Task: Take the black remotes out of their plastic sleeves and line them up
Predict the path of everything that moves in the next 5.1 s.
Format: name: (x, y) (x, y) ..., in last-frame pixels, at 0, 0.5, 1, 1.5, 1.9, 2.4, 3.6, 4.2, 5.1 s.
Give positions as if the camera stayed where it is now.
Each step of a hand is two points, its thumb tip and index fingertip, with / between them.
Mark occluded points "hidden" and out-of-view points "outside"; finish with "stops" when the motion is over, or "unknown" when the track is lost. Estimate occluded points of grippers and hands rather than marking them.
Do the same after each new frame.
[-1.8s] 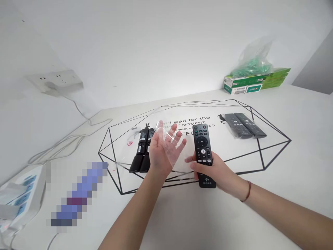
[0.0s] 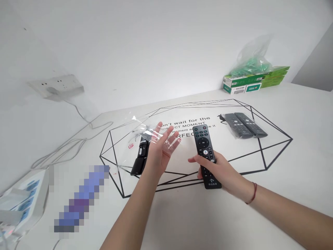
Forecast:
black remote control: (207, 156) (202, 163) (198, 167) (196, 163) (179, 154) (180, 140) (163, 136) (171, 140) (180, 144)
clear plastic sleeve: (155, 133) (149, 134) (147, 137) (166, 132) (168, 144) (180, 140) (167, 139) (170, 140) (179, 143)
left hand: (169, 133)/(160, 123) (157, 131)/(148, 124) (160, 131)/(149, 124) (186, 140)/(183, 132) (167, 133)/(171, 132) (191, 142)/(195, 142) (166, 133)/(168, 132) (182, 139)/(176, 131) (173, 138)/(181, 130)
right hand: (194, 156)/(194, 158) (191, 165)/(198, 169) (191, 170)/(195, 173) (191, 172)/(192, 163) (196, 179)/(187, 153) (196, 163)/(195, 144) (209, 158)/(199, 153) (206, 151)/(205, 132) (205, 163)/(191, 159)

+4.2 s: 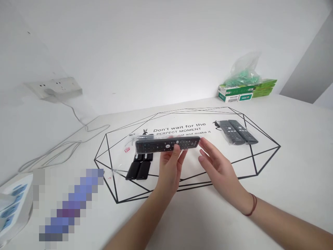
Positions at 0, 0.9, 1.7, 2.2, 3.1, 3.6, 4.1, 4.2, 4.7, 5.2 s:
black remote control: (168, 144) (176, 148) (188, 144) (192, 142) (256, 127) (249, 127) (249, 132) stops
clear plastic sleeve: (166, 144) (175, 147) (188, 142) (192, 140) (256, 127) (249, 127) (249, 132) stops
black remote control: (148, 156) (148, 156) (148, 156) (148, 156) (148, 156) (148, 156) (148, 156) (148, 156) (139, 154) (150, 156)
black battery cover: (144, 170) (144, 170) (144, 170) (144, 170) (144, 170) (144, 170) (144, 170) (144, 170) (144, 175) (153, 183)
left hand: (178, 144)/(173, 136) (170, 142)/(177, 135) (190, 151)/(183, 136) (193, 151)/(183, 136) (190, 156)/(197, 158) (197, 161)/(203, 164) (154, 144)/(160, 141) (140, 141)/(146, 138) (143, 145)/(147, 144) (157, 153)/(157, 154)
right hand: (200, 156)/(201, 138) (199, 167)/(186, 163) (200, 167)/(194, 154) (197, 154)/(201, 146) (264, 131)/(260, 124) (256, 130)/(254, 127) (248, 125)/(244, 122) (222, 136)/(220, 133) (142, 183)/(137, 170) (156, 189)/(152, 178)

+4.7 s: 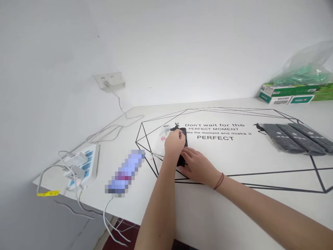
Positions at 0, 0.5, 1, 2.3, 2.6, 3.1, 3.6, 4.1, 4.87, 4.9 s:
black remote control: (183, 139) (189, 144) (197, 147) (212, 136) (209, 138) (210, 138) (216, 137) (233, 144) (230, 146) (230, 146)
black battery cover: (181, 160) (190, 169) (203, 173) (227, 148) (219, 151) (216, 151) hidden hidden hidden hidden
clear plastic sleeve: (163, 139) (163, 139) (163, 139) (163, 139) (163, 139) (163, 139) (163, 139) (162, 136) (161, 131) (162, 127)
left hand: (180, 134)/(183, 134) (192, 144)/(190, 144) (200, 148)/(192, 140) (212, 132)/(212, 130) (207, 132)/(210, 134) (207, 131)/(213, 135) (214, 132)/(218, 132) (175, 127)/(176, 125) (162, 133)/(157, 131) (162, 131)/(158, 131)
right hand: (180, 166)/(176, 154) (194, 175)/(190, 165) (202, 179)/(210, 175) (229, 154)/(226, 138) (223, 160)/(219, 140) (223, 159)/(219, 146) (224, 160)/(218, 145) (234, 160)/(231, 154) (234, 164)/(233, 160) (234, 164)/(233, 160)

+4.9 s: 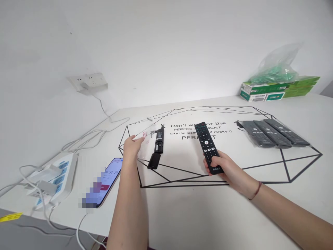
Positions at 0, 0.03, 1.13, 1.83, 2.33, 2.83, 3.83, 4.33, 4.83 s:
black remote control: (209, 148) (209, 148) (217, 142) (223, 140) (228, 138) (237, 132) (212, 144) (208, 148) (217, 144)
clear plastic sleeve: (144, 135) (144, 132) (182, 135) (180, 133) (175, 132) (175, 131) (173, 137) (156, 135) (167, 130)
left hand: (145, 138)/(140, 136) (144, 136)/(141, 136) (181, 128)/(179, 123) (178, 128)/(174, 124) (174, 126)/(170, 123) (170, 126)/(178, 130) (170, 132)/(164, 128) (149, 130)/(150, 125) (176, 132)/(163, 120)
right hand: (212, 165)/(211, 162) (212, 165)/(211, 162) (202, 155)/(206, 155) (208, 151)/(208, 147) (210, 149)/(213, 148) (214, 145)/(218, 147) (204, 159)/(206, 158) (205, 156)/(207, 164) (203, 155)/(203, 155)

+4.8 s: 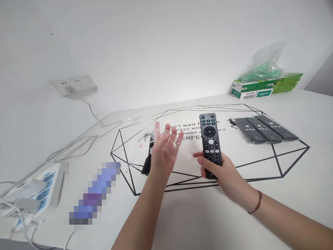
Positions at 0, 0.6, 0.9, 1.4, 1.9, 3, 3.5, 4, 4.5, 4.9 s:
black remote control: (211, 145) (222, 137) (215, 137) (200, 149) (197, 153) (187, 134) (193, 131) (186, 138) (157, 137) (181, 140)
clear plastic sleeve: (159, 133) (171, 133) (162, 134) (160, 135) (161, 135) (187, 134) (193, 132) (187, 139) (169, 137) (180, 140)
left hand: (169, 134)/(155, 123) (192, 145)/(181, 127) (178, 134)/(173, 126) (168, 130)/(165, 125) (175, 133)/(170, 125) (203, 148)/(196, 139) (211, 155)/(203, 138) (190, 137)/(191, 133) (167, 133)/(157, 129) (192, 140)/(180, 130)
right hand: (197, 158)/(198, 157) (205, 149)/(209, 150) (206, 147)/(208, 153) (199, 159)/(206, 166) (197, 163)/(203, 169) (200, 157)/(199, 140) (204, 157)/(196, 142) (201, 161)/(192, 154) (212, 145)/(209, 139) (204, 150)/(205, 136)

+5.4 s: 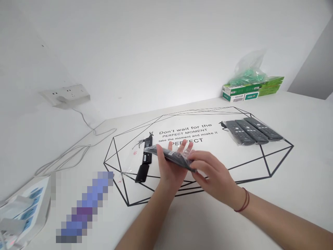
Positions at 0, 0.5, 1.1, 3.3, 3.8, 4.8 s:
black remote control: (172, 157) (170, 160) (175, 162) (265, 129) stops
clear plastic sleeve: (171, 156) (170, 160) (175, 162) (265, 129) stops
black remote control: (148, 151) (148, 151) (148, 151) (148, 151) (147, 151) (160, 147)
black battery cover: (142, 174) (142, 174) (142, 174) (142, 174) (142, 174) (176, 169)
left hand: (159, 143)/(173, 139) (163, 145)/(175, 136) (169, 147)/(180, 135) (200, 148)/(203, 141) (146, 149)/(148, 145) (163, 155)/(155, 142)
right hand: (195, 168)/(190, 168) (193, 179)/(181, 180) (196, 187)/(182, 165) (201, 151)/(197, 154) (168, 191)/(160, 187) (179, 175)/(175, 172)

